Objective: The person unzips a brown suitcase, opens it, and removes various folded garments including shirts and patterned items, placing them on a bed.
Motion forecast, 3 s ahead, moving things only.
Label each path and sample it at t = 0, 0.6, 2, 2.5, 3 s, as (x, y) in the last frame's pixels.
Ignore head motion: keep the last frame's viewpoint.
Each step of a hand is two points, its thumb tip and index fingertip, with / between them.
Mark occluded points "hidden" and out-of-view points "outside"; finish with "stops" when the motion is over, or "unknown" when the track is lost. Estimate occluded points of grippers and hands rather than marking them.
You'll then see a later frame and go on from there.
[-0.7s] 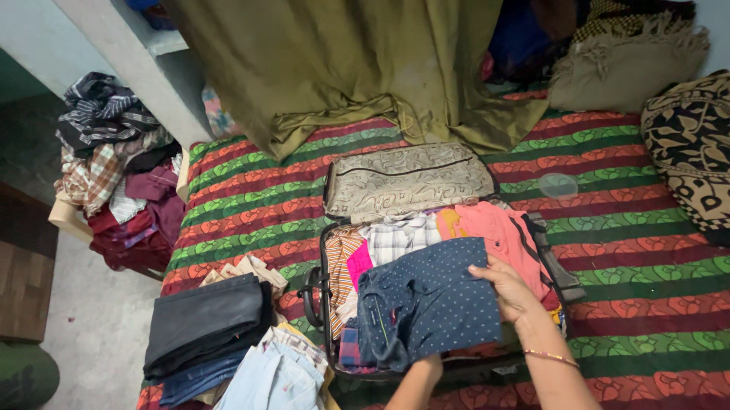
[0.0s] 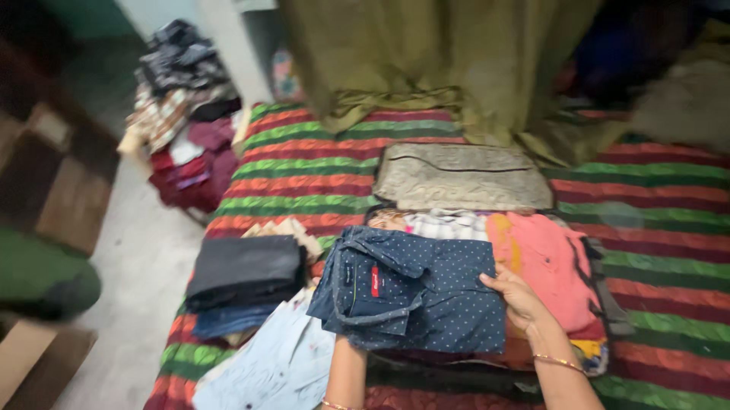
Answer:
navy dotted shirt: (408, 292) (276, 364) (311, 339) stops
coral pink garment with yellow trim: (545, 264) (545, 264) (535, 276) (531, 274) (513, 266)
left hand: (338, 271)/(370, 260) outside/(187, 376) (484, 312)/(490, 307) (519, 333)/(522, 334) (516, 303)/(518, 305)
right hand: (480, 277)/(472, 263) (336, 311)/(329, 296) (552, 321)/(546, 305) (556, 331)/(555, 312) (520, 310)/(517, 303)

